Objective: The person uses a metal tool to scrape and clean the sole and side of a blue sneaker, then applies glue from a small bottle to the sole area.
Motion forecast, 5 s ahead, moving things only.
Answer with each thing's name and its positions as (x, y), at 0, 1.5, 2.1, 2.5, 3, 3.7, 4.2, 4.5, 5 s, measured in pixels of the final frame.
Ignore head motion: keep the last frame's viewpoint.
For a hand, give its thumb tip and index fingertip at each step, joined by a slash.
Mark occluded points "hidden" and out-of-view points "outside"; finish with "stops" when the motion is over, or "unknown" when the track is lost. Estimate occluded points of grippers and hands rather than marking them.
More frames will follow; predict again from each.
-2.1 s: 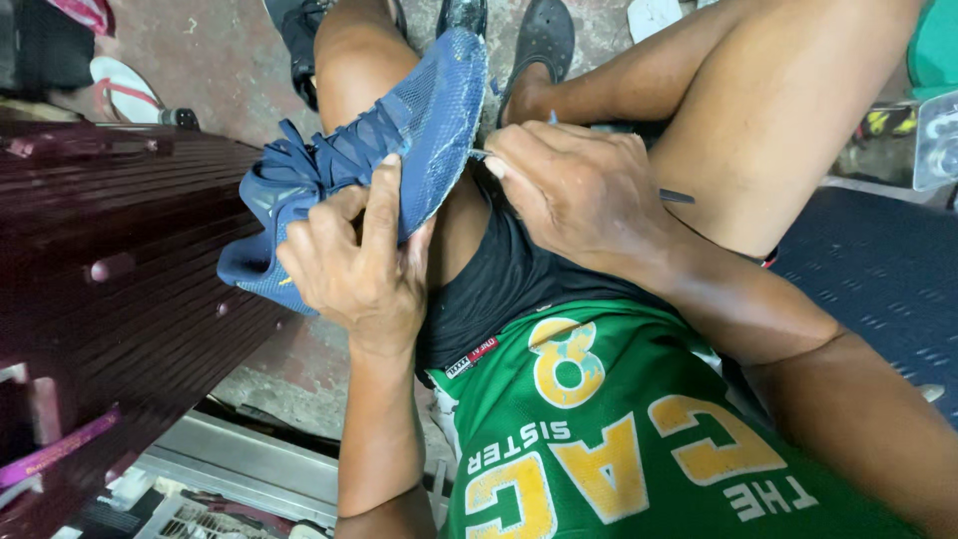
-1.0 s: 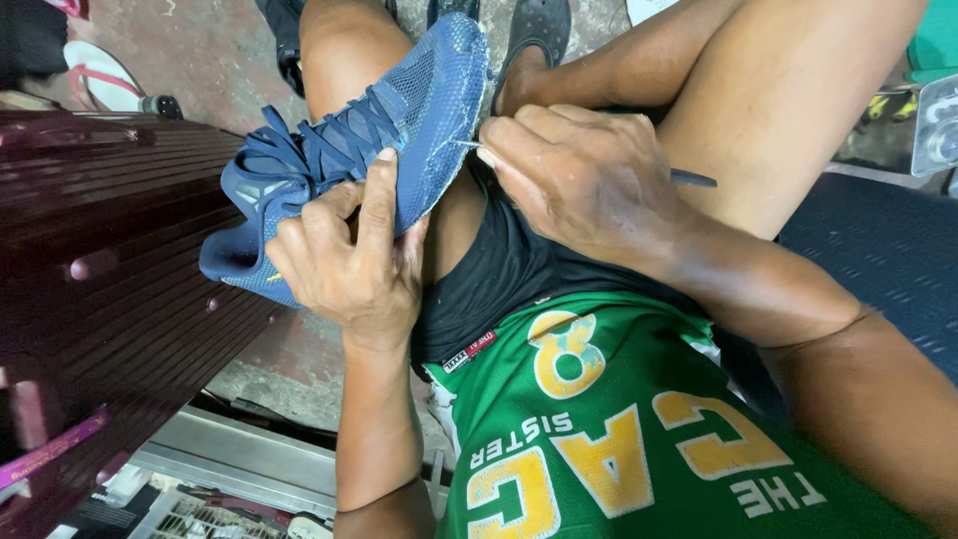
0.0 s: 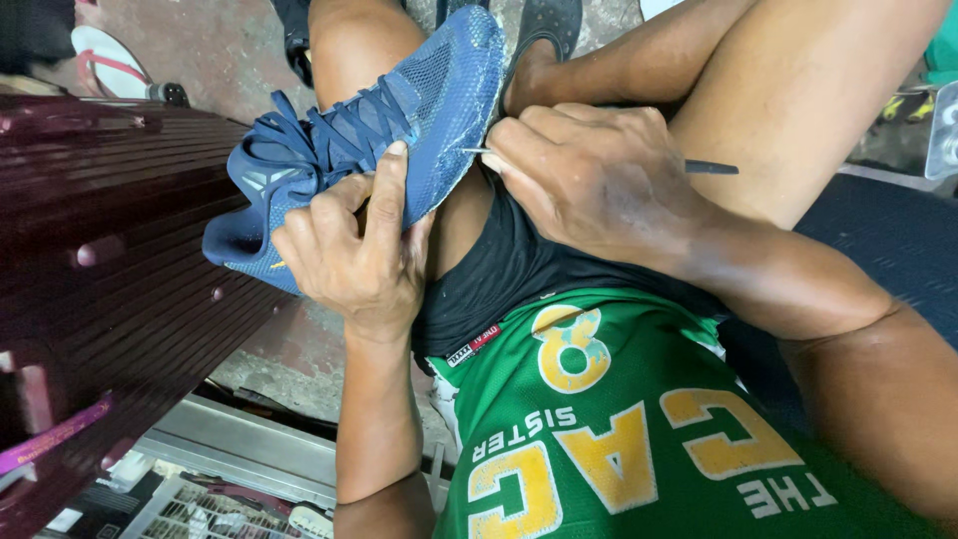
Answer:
blue sneaker: (362, 153) (368, 150) (356, 157) (354, 153) (351, 147) (364, 135) (356, 125) (358, 121) (373, 120)
metal scraping tool: (596, 159) (589, 165) (580, 180) (586, 168) (586, 161) (565, 192) (510, 134) (531, 163) (575, 173)
left hand: (434, 187)/(390, 147) (438, 185)/(391, 143) (433, 181)/(388, 140) (430, 189)/(389, 139) (433, 185)/(386, 131) (434, 186)/(382, 124) (417, 164)/(362, 127) (419, 166)/(368, 165) (429, 158)/(330, 128)
right hand: (491, 161)/(510, 154) (487, 155)/(507, 150) (477, 185)/(491, 168) (474, 174)/(496, 162) (476, 163)/(489, 155) (465, 197)/(486, 185) (484, 137)/(492, 158) (467, 153)/(481, 147) (453, 165)/(470, 152)

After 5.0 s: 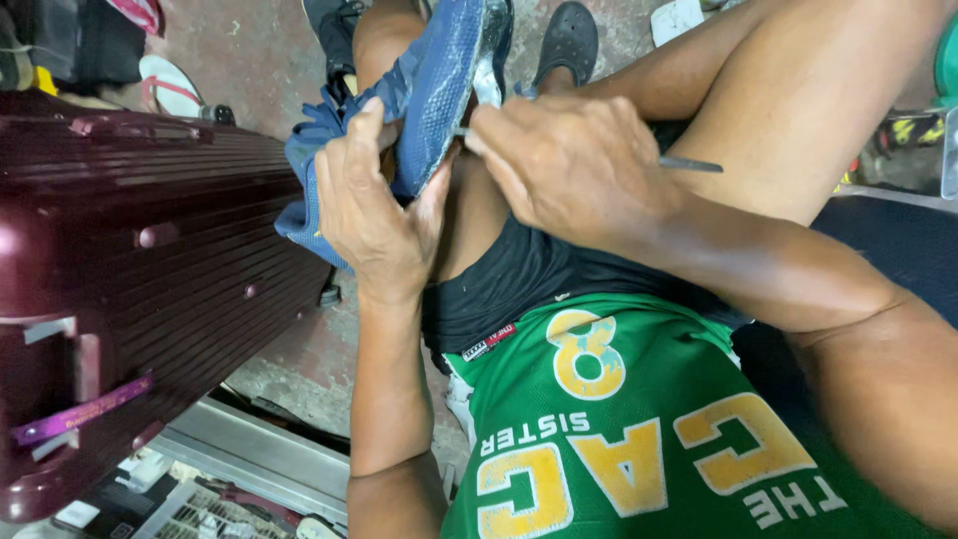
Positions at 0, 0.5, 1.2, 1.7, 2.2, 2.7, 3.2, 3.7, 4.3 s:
blue sneaker: (401, 102) (404, 123) (462, 177) (401, 113) (459, 57) (470, 44) (465, 57) (480, 69) (483, 76)
metal scraping tool: (587, 150) (544, 127) (651, 155) (664, 108) (659, 72) (680, 93) outside (743, 26) (751, 49)
left hand: (451, 143)/(364, 103) (437, 185)/(328, 153) (491, 233)/(381, 219) (457, 162)/(380, 110) (512, 109)/(458, 33) (526, 91)/(484, 27) (508, 116)/(466, 76) (522, 129)/(491, 86) (525, 129)/(492, 94)
right hand: (473, 143)/(488, 132) (515, 114)/(526, 153) (599, 190)/(587, 161) (588, 167)/(649, 150) (581, 72)/(585, 45) (567, 88)/(590, 76) outside (624, 15)/outside (635, 43)/(651, 13)

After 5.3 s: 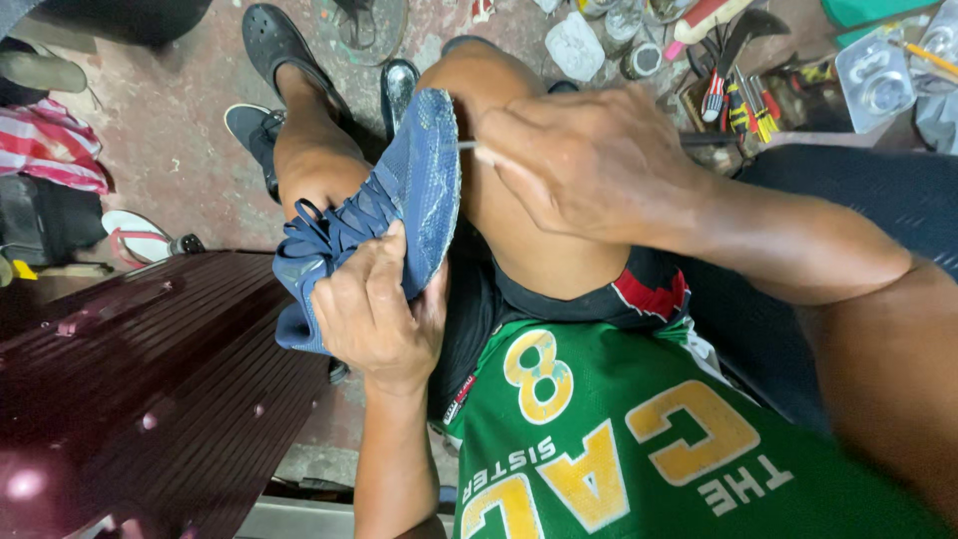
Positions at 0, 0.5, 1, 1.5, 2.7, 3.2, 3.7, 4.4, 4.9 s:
blue sneaker: (386, 214) (390, 213) (372, 203) (373, 206) (357, 179) (350, 190) (337, 180) (398, 103) (393, 76)
metal scraping tool: (599, 141) (570, 149) (534, 189) (540, 199) (504, 197) (486, 204) (512, 92) (569, 112) (533, 155)
left hand: (433, 245)/(393, 233) (448, 261)/(346, 222) (406, 273)/(335, 229) (403, 265)/(337, 227) (401, 229)/(332, 200) (406, 234)/(322, 197) (380, 255)/(290, 221) (411, 128)/(335, 73) (404, 203)/(383, 210)
right hand: (483, 171)/(500, 153) (492, 156)/(498, 143) (459, 206)/(464, 189) (457, 221)/(476, 209) (409, 204)/(429, 200) (407, 212)/(417, 208) (525, 19)/(471, 8) (496, 178)/(486, 58) (461, 182)/(461, 115)

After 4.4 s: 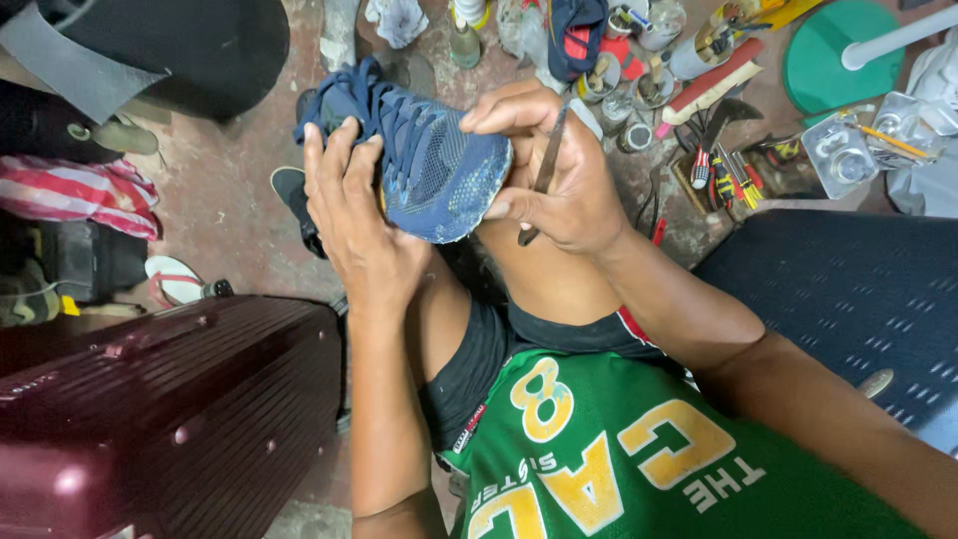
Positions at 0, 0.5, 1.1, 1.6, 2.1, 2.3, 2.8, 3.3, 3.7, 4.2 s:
blue sneaker: (416, 157) (414, 138) (417, 165) (386, 204) (394, 199) (391, 196) (377, 185) (392, 184) (404, 185) (406, 178)
metal scraping tool: (546, 168) (520, 202) (510, 217) (501, 238) (528, 219) (528, 213) (533, 208) (538, 208) (544, 209) (550, 198)
left hand: (423, 180)/(369, 134) (414, 234)/(397, 236) (338, 259)/(359, 265) (380, 243)/(353, 179) (389, 230)/(351, 164) (387, 224)/(356, 151) (390, 235)/(353, 164) (388, 201)/(362, 152) (394, 191)/(361, 151) (399, 179)/(375, 146)
right hand: (489, 214)/(486, 127) (462, 223)/(465, 168) (449, 244)/(439, 197) (478, 253)/(442, 210) (485, 233)/(486, 217) (470, 237)/(481, 226) (479, 235)/(487, 220) (459, 230)/(488, 225) (458, 235)/(485, 226) (465, 221)/(492, 214)

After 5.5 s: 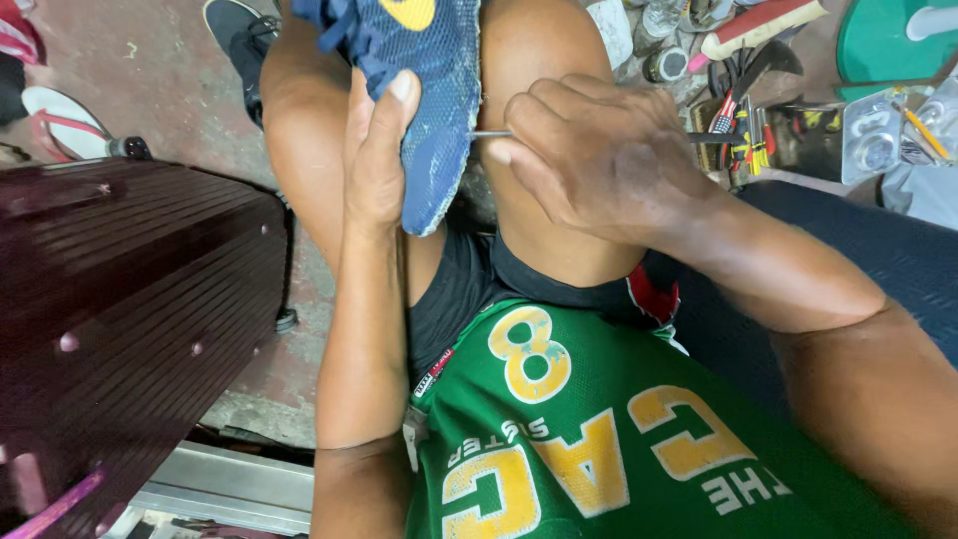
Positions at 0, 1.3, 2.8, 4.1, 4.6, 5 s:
blue sneaker: (427, 67) (445, 83) (453, 57) (469, 62) (456, 55) (447, 48)
metal scraping tool: (606, 136) (599, 128) (614, 176) (654, 143) (649, 140) (635, 147)
left hand: (409, 68)/outside (452, 41)/outside (447, 42)/outside (463, 36)/outside (434, 40)/outside (439, 47)/outside
right hand: (496, 156)/(537, 141) (473, 180)/(531, 138) (494, 167)/(519, 157) (527, 141)/(566, 135) (525, 130)/(563, 132) (517, 138)/(550, 126)

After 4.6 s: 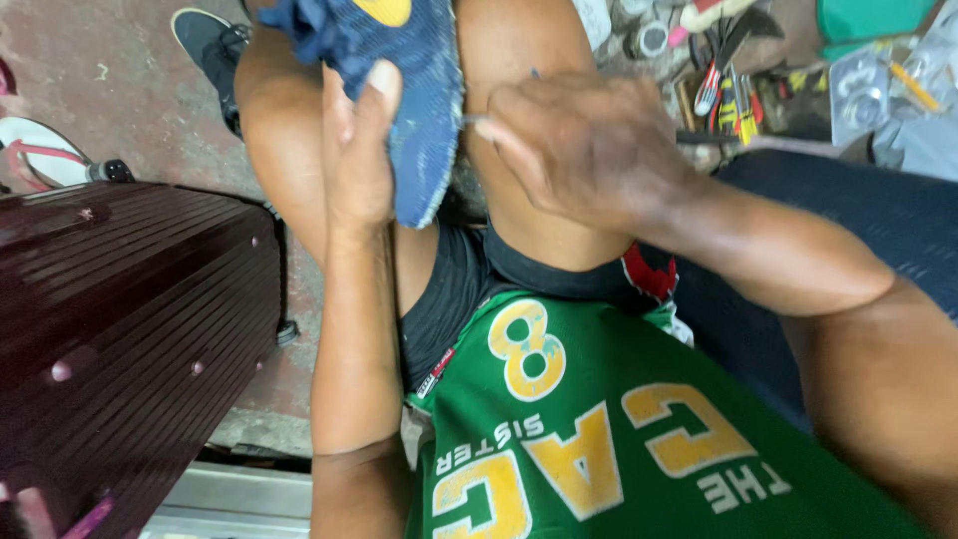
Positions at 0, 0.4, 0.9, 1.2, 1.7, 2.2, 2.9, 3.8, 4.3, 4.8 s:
blue sneaker: (404, 63) (394, 57) (406, 63) (406, 61) (407, 63) (398, 64) (409, 64) (382, 76) (367, 64) (341, 55)
metal scraping tool: (602, 129) (589, 137) (595, 140) (598, 128) (602, 118) (594, 135) (578, 161) (582, 146) (573, 111) (504, 58)
left hand: (377, 51)/outside (382, 57)/outside (392, 47)/outside (395, 43)/outside (397, 49)/(379, 11) (397, 53)/(377, 15) (399, 40)/outside (359, 94)/(333, 16) (350, 87)/(338, 3) (336, 130)/(315, 10)
right hand: (478, 131)/(516, 129) (471, 139)/(503, 125) (470, 142)/(503, 130) (473, 132)/(503, 121) (478, 130)/(504, 119) (459, 160)/(487, 141) (454, 168)/(471, 146) (454, 160)/(499, 152) (439, 131)/(483, 112) (444, 86)/(442, 59)

